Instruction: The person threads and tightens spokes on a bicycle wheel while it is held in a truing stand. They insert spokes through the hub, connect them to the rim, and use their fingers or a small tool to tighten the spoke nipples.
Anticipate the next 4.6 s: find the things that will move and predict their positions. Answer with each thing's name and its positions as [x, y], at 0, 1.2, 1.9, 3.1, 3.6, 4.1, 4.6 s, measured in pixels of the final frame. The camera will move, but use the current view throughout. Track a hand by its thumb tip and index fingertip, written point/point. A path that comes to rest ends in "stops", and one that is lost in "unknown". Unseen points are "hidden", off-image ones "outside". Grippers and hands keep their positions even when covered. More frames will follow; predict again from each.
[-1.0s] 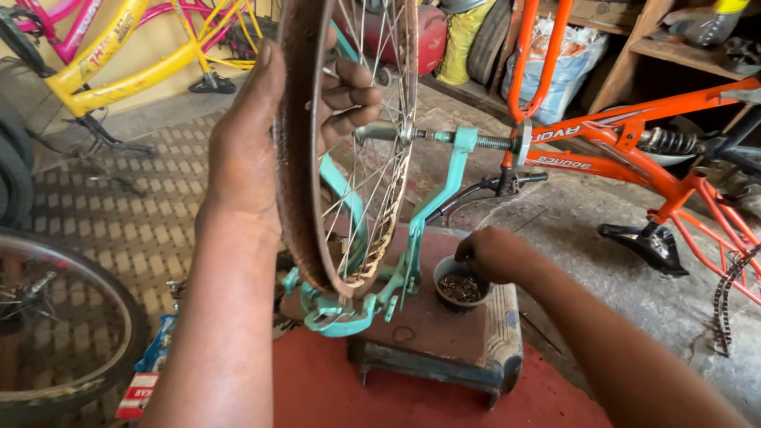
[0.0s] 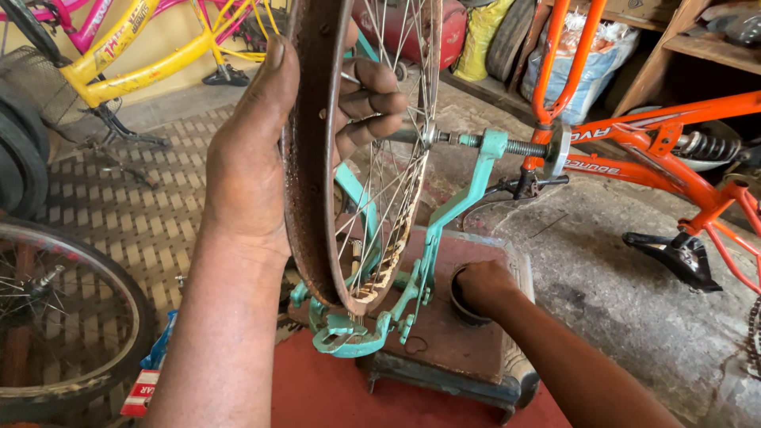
rusty spoked bicycle wheel: [363, 133] [354, 130] [314, 116] [339, 133] [335, 143] [340, 145] [347, 143]
small metal spoke nipple: hidden hidden hidden outside [359, 3] outside outside
left hand: [272, 35]/[353, 33] [263, 23]/[345, 23] [251, 109]/[304, 19] [312, 50]/[350, 40] [362, 39]/[372, 47] [375, 39]/[380, 46] [381, 40]/[389, 50]
right hand: [469, 287]/[474, 288] [477, 280]/[472, 275] [466, 294]/[471, 299] outside outside/[380, 5] outside outside

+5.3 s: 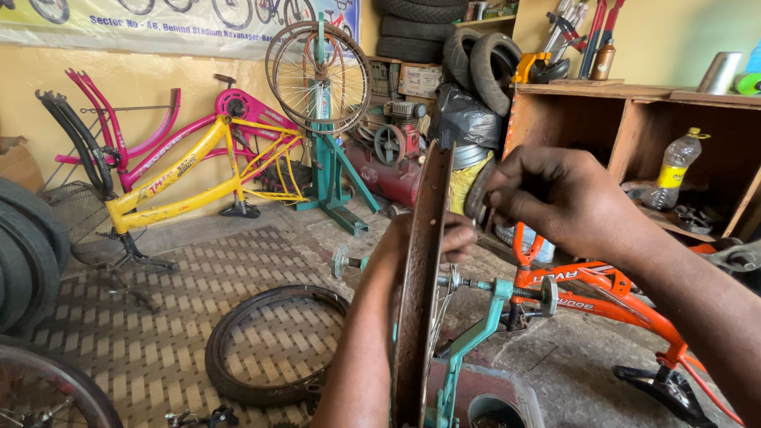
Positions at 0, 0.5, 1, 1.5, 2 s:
small metal spoke nipple: [486, 200] [470, 214] [473, 215] hidden hidden
right hand: [497, 205]/[491, 199] [483, 214]/[471, 207] [481, 211]/[470, 205] [482, 216]/[468, 201] [490, 211]/[477, 196]

